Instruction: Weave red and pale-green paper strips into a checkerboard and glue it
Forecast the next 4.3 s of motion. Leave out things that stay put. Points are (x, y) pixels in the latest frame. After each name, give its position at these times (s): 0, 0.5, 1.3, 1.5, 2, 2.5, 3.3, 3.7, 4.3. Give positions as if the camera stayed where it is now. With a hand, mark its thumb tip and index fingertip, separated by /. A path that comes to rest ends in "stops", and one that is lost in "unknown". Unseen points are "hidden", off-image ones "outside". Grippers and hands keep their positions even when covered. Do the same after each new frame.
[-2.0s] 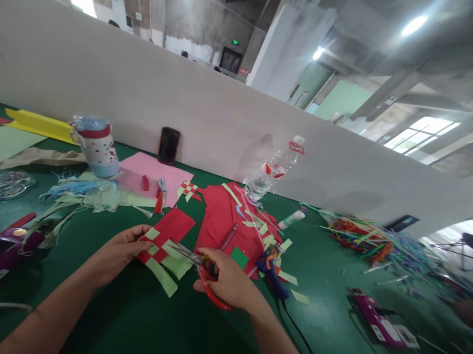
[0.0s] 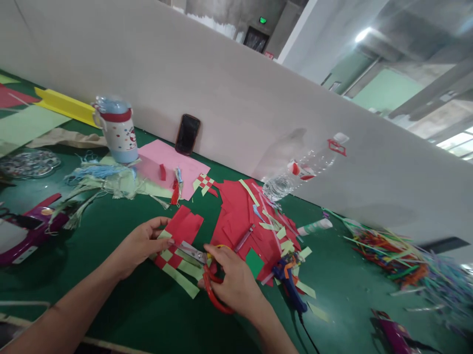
left hand: (179, 242)/(177, 224) (178, 239)/(175, 220) (176, 238)/(173, 217) (176, 238)/(171, 217) (177, 237)/(169, 219) (178, 236)/(169, 218) (179, 240)/(171, 217) (180, 236)/(173, 218) (180, 241)/(175, 219)

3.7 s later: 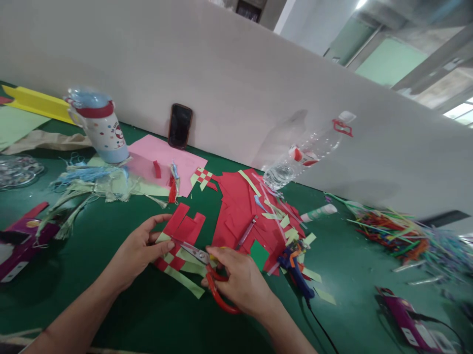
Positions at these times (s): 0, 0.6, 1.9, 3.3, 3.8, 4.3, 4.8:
red and pale-green woven paper piece: (176, 251) (175, 254) (163, 247) (182, 248) (179, 276) (178, 273) (179, 269)
scissors with red and yellow handles: (210, 265) (213, 265) (239, 258) stops
left hand: (179, 238)/(171, 218) (180, 242)/(174, 218) (159, 247)/(143, 209) (145, 237)/(132, 213) (179, 260)/(180, 213) (181, 252)/(180, 217) (181, 249)/(182, 218)
right hand: (201, 282)/(204, 249) (206, 283)/(207, 248) (204, 253)/(214, 220) (206, 237)/(202, 226) (194, 259)/(197, 255) (195, 253)/(189, 244) (183, 255)/(180, 239)

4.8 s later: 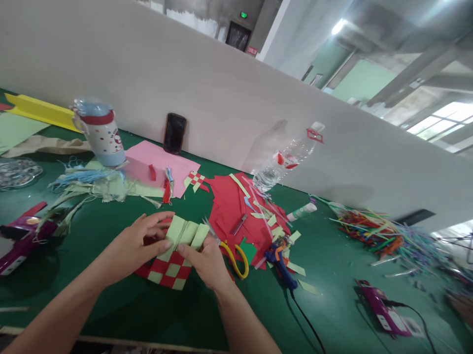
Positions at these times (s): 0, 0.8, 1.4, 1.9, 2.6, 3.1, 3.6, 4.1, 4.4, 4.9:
red and pale-green woven paper piece: (171, 258) (162, 282) (163, 283) (161, 283) (162, 283) (163, 282) (166, 283) (166, 282) (164, 282) (162, 266)
left hand: (174, 240)/(175, 215) (157, 268)/(162, 266) (151, 278)/(160, 257) (152, 275)/(164, 264) (153, 274)/(159, 266) (157, 274)/(160, 256) (157, 273)/(171, 262) (158, 274)/(172, 258) (159, 275)/(173, 259) (156, 263)/(161, 252)
right hand: (176, 243)/(173, 231) (185, 255)/(188, 238) (185, 246)/(185, 250) (175, 278)/(168, 281) (214, 257)/(204, 250) (190, 259)/(193, 240) (189, 257)/(191, 252) (190, 260)/(185, 258) (185, 265)/(177, 263) (188, 252)/(180, 245)

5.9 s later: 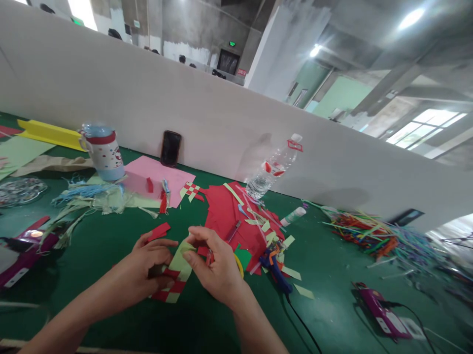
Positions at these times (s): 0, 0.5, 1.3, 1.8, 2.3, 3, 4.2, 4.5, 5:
red and pale-green woven paper piece: (173, 275) (173, 262) (171, 245) (160, 250) (156, 253) (164, 267) hidden (175, 258) (174, 257)
scissors with red and yellow handles: (238, 265) (238, 265) (238, 265) (238, 265) (238, 265) (238, 265) (215, 260) (225, 259) (227, 276)
left hand: (165, 278)/(167, 278) (177, 268)/(172, 267) (147, 256)/(139, 238) (160, 256)/(167, 237) (167, 252)/(167, 245) (163, 264)/(168, 257) unknown
right hand: (188, 252)/(188, 230) (178, 268)/(179, 261) (189, 244)/(192, 251) (178, 253)/(179, 259) (179, 255)/(178, 260) (174, 266)/(174, 273) (225, 276)/(221, 250) (233, 276)/(229, 247) (236, 290)/(219, 258)

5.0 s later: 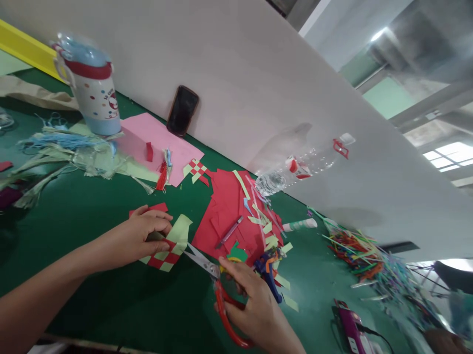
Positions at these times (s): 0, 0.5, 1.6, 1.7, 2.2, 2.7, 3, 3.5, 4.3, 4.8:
red and pale-green woven paper piece: (166, 246) (165, 248) (166, 252) (166, 252) (166, 251) (165, 253) (161, 251) (152, 266) (141, 261) (148, 248)
scissors with red and yellow handles: (222, 280) (214, 276) (211, 273) (211, 274) (211, 274) (211, 275) (222, 267) (228, 260) (232, 264) (232, 264)
left hand: (169, 245)/(163, 246) (164, 248)/(165, 245) (165, 250)/(167, 246) (165, 250)/(167, 246) (165, 247)/(169, 244) (165, 246)/(167, 245) (163, 244)/(180, 219) (138, 266)/(156, 245) (119, 313)/(143, 295) (134, 274)/(134, 234)
right hand: (229, 299)/(216, 258) (226, 294)/(207, 256) (221, 291)/(203, 254) (220, 291)/(203, 254) (219, 295)/(202, 256) (218, 296)/(202, 257) (224, 284)/(219, 248) (230, 269)/(234, 245) (153, 265)/(161, 260) (162, 266)/(165, 272)

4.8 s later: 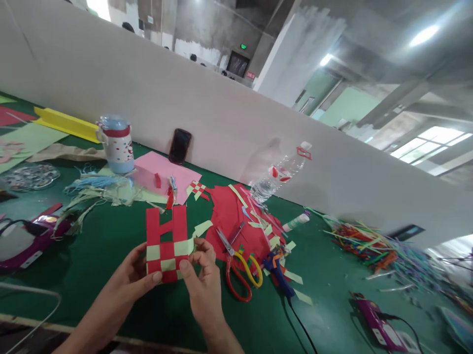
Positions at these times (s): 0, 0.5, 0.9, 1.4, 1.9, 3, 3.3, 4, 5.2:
red and pale-green woven paper piece: (168, 250) (179, 270) (177, 252) (177, 248) (173, 253) (170, 275) (181, 266) (172, 264) (170, 267)
left hand: (161, 266)/(155, 243) (172, 276)/(180, 253) (171, 249)/(171, 229) (174, 250)/(164, 225) (166, 256)/(156, 228) (180, 258)/(169, 263) (177, 264)/(166, 269) (167, 267)/(165, 264) (163, 270)/(164, 264)
right hand: (181, 260)/(183, 268) (213, 259)/(188, 255) (189, 259)/(184, 263) (189, 254)/(181, 245) (184, 259)/(177, 246) (192, 247)/(193, 247) (202, 245)/(201, 239) (181, 273)/(176, 269) (183, 281)/(186, 281)

